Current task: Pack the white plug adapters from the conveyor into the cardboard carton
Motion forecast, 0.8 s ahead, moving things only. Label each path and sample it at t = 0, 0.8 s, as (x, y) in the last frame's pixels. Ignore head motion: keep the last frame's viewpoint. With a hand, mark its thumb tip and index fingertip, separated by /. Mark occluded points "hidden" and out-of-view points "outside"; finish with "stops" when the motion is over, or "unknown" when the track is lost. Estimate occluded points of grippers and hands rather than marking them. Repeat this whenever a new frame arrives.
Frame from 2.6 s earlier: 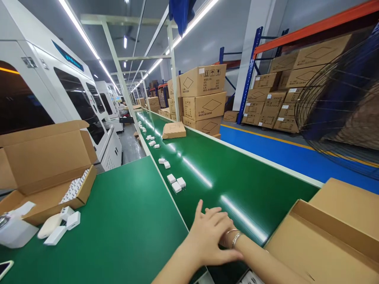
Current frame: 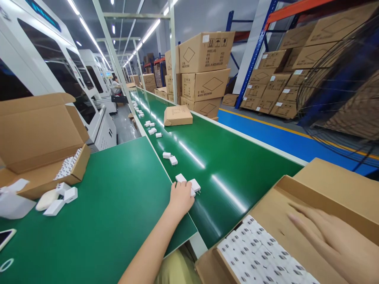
white plug adapter: (195, 185) (204, 190)
left hand: (189, 194)/(192, 187) (188, 184)/(193, 184)
right hand: (271, 207)/(266, 204) (204, 193)/(207, 189)

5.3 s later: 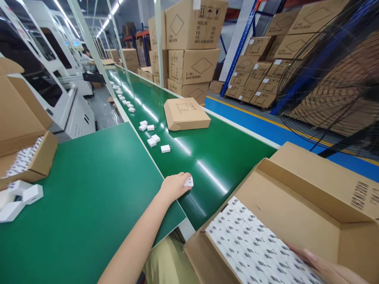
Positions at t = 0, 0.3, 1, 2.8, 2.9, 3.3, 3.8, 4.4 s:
white plug adapter: (188, 181) (189, 182) (190, 189) hidden hidden hidden hidden hidden
white plug adapter: (165, 148) (165, 148) (165, 148) (184, 172) (185, 173) (179, 162) (174, 159) (187, 169)
white plug adapter: (156, 139) (156, 139) (156, 139) (156, 139) (156, 139) (167, 159) (155, 158) (173, 166)
left hand: (189, 186)/(190, 176) (195, 183)/(191, 169) (163, 161)/(168, 157) (185, 178)/(188, 169) (185, 180)/(188, 168) (178, 169)/(177, 163) (160, 156)/(154, 152) (179, 172)/(179, 163)

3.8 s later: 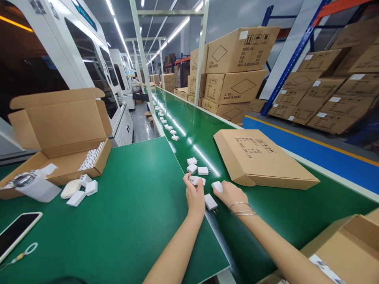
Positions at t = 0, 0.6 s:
white plug adapter: (217, 187) (234, 203)
white plug adapter: (197, 181) (217, 196)
left hand: (199, 179)/(192, 172) (218, 201)/(218, 191)
right hand: (214, 189)/(219, 188) (230, 204)/(230, 198)

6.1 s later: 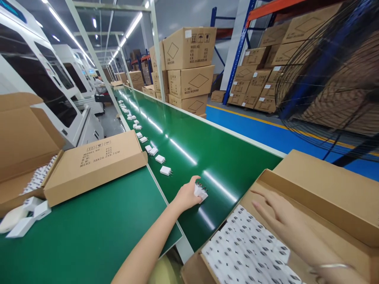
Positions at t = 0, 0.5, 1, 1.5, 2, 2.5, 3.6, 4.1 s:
bunch of white plug adapters: (200, 192) (198, 188) (198, 189) (203, 188) (213, 198) (223, 212) (222, 195) (210, 187)
left hand: (200, 199)/(200, 178) (197, 198)/(192, 169) unknown
right hand: (251, 203)/(245, 193) (191, 191)/(189, 176) (190, 192)/(189, 184) (202, 194)/(196, 180) (205, 182)/(206, 188) (224, 205)/(215, 198) (222, 198)/(214, 193) (208, 193)/(202, 183)

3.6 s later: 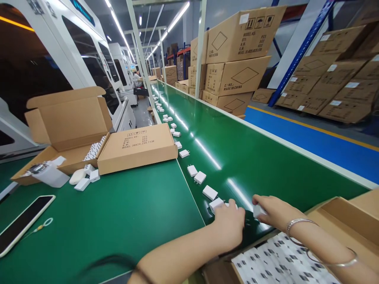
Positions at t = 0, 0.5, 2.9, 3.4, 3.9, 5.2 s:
bunch of white plug adapters: (259, 210) (245, 196) outside outside hidden hidden
left hand: (238, 227)/(237, 212) (243, 207)/(236, 189) outside outside (219, 225)/(230, 222) (198, 189)/(208, 188)
right hand: (259, 213)/(249, 205) (241, 203)/(234, 190) unknown

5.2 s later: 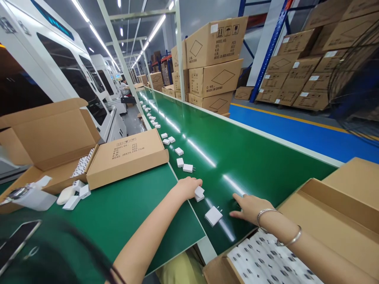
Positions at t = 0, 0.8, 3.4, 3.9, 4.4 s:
bunch of white plug adapters: hidden (223, 224) (319, 251) hidden hidden
bunch of white plug adapters: hidden hidden hidden (221, 204) (225, 216)
left hand: (192, 190)/(200, 187) (195, 198)/(199, 185) (206, 205)/(210, 203) (222, 211)/(219, 201) (208, 198)/(216, 188)

